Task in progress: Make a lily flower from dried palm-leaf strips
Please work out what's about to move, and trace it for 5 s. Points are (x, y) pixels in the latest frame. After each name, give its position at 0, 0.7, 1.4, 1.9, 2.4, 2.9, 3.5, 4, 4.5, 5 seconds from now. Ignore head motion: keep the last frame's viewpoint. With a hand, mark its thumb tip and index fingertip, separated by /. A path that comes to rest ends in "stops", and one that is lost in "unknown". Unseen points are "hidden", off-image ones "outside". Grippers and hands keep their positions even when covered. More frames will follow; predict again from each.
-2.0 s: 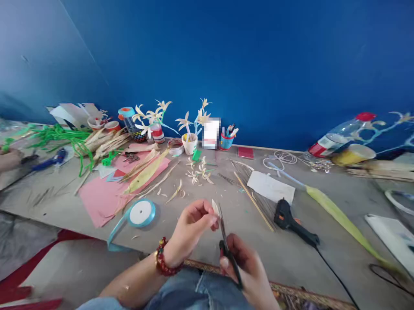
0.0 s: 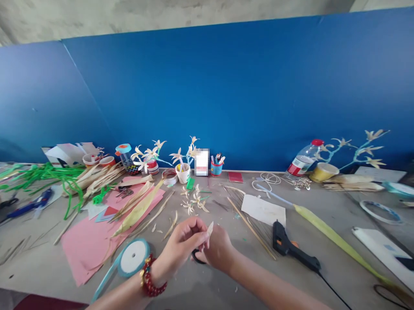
small palm-leaf petal: (210, 230) (215, 226) (217, 225) (214, 225) (213, 229) (215, 230) (214, 230) (217, 223) (220, 223) (218, 219)
wooden stick: (250, 226) (250, 226) (250, 226) (250, 226) (250, 226) (250, 226) (250, 226) (250, 226) (240, 213) (223, 212)
left hand: (209, 232)/(204, 239) (214, 226)/(211, 231) (213, 226)/(211, 232) (209, 229)/(211, 234) (206, 232)/(207, 234) (211, 224)/(211, 231) (211, 226)/(209, 230) (210, 222)/(208, 228) (213, 224)/(211, 231) (211, 220)/(210, 227)
right hand: (196, 251)/(202, 255) (217, 224)/(221, 232) (220, 225)/(218, 227) (215, 224)/(218, 232) (219, 232)/(218, 236) (224, 232)/(216, 227) (217, 224)/(221, 231) (223, 219)/(222, 221) (250, 221)/(249, 224) (231, 219)/(230, 221)

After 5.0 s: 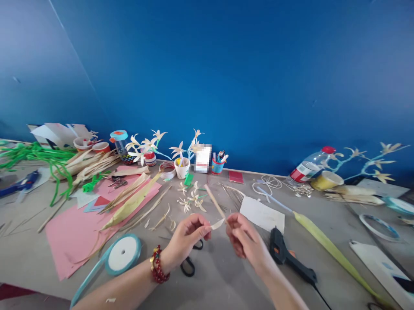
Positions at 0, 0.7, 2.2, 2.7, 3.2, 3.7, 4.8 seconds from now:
small palm-leaf petal: (217, 224) (215, 238) (217, 232) stops
wooden stick: (223, 215) (217, 223) (265, 226) (213, 228) (255, 216) (226, 221) (214, 228)
left hand: (211, 224)/(208, 230) (213, 237)/(213, 244) (211, 234)/(208, 240) (213, 236)/(211, 242) (212, 233)/(208, 240) (213, 233)/(211, 234) (210, 235)/(215, 237)
right hand: (231, 224)/(230, 225) (217, 234)/(223, 260) (259, 228)/(257, 258) (216, 237)/(226, 259) (253, 223)/(251, 249) (216, 241)/(220, 247) (217, 233)/(219, 258)

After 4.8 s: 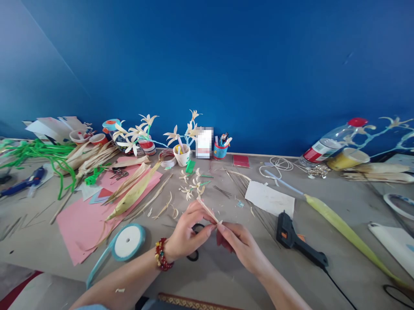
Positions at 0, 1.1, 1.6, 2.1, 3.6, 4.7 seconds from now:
small palm-leaf petal: (218, 224) (218, 227) (206, 218) (218, 231) (219, 225) (219, 233)
wooden stick: (215, 220) (216, 223) (246, 199) (243, 202) stops
left hand: (211, 226)/(216, 227) (211, 226)/(215, 230) (201, 222)/(203, 225) (219, 234)/(214, 237) (218, 229)/(215, 236) (218, 234)/(215, 235)
right hand: (219, 223)/(221, 246) (218, 226)/(228, 254) (252, 206)/(245, 196) (221, 228)/(224, 234) (221, 225)/(226, 233) (220, 229)/(225, 236)

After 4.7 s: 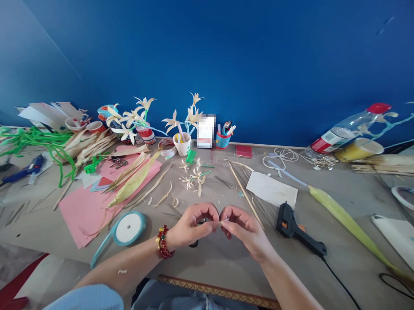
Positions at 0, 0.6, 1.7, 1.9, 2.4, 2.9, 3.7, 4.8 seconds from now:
small palm-leaf petal: (220, 223) (228, 222) (222, 223) (221, 224) (221, 226) (220, 229) (220, 218) (217, 214)
left hand: (219, 224)/(216, 225) (210, 217)/(211, 220) (219, 222)/(214, 226) (220, 223)/(214, 227) (213, 221)/(209, 225) (218, 228)/(212, 230) (212, 215)/(209, 220) (212, 216)/(213, 221)
right hand: (221, 220)/(225, 226) (231, 218)/(237, 225) (220, 222)/(224, 228) (219, 225)/(225, 230) (236, 223)/(236, 229) (222, 227)/(226, 230) (238, 213)/(243, 218) (221, 216)/(221, 221)

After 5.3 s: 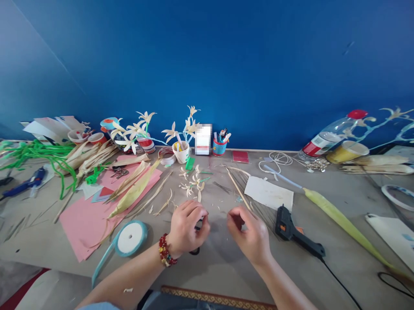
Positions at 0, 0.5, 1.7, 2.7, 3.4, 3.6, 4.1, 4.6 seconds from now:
black-handled scissors: (195, 250) (195, 250) (186, 233) (250, 247) (250, 243) stops
left hand: (205, 220)/(209, 223) (216, 246)/(221, 248) (171, 179)/(174, 184) (228, 293)/(237, 249) (212, 244)/(216, 234) (233, 237)/(235, 236) (222, 244)/(223, 245) (123, 198)/(129, 199)
right hand: (230, 217)/(230, 222) (214, 185)/(211, 189) (195, 239)/(189, 228) (260, 257)/(253, 247) (229, 254)/(226, 246) (163, 283)/(154, 277) (128, 309)/outside (165, 281)/(159, 287)

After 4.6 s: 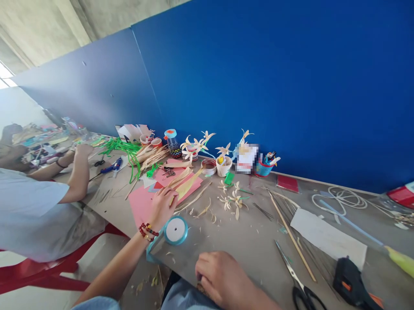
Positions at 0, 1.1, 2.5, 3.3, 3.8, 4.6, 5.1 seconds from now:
long dried palm-leaf strip: (193, 200) (190, 207) (223, 222) (226, 246) (232, 240) (250, 242) (255, 248)
left hand: (177, 196)/(180, 197) (178, 200)/(180, 204) (219, 246)/(216, 250) (224, 247)/(223, 257) (230, 248)/(229, 256) (241, 262)/(234, 265) (251, 265)/(245, 269)
right hand: (205, 279)/(200, 282) (231, 258)/(224, 266) (217, 230)/(221, 240) (229, 237)/(230, 248) (230, 242)/(234, 251) (250, 238)/(255, 248) (250, 254)/(257, 263)

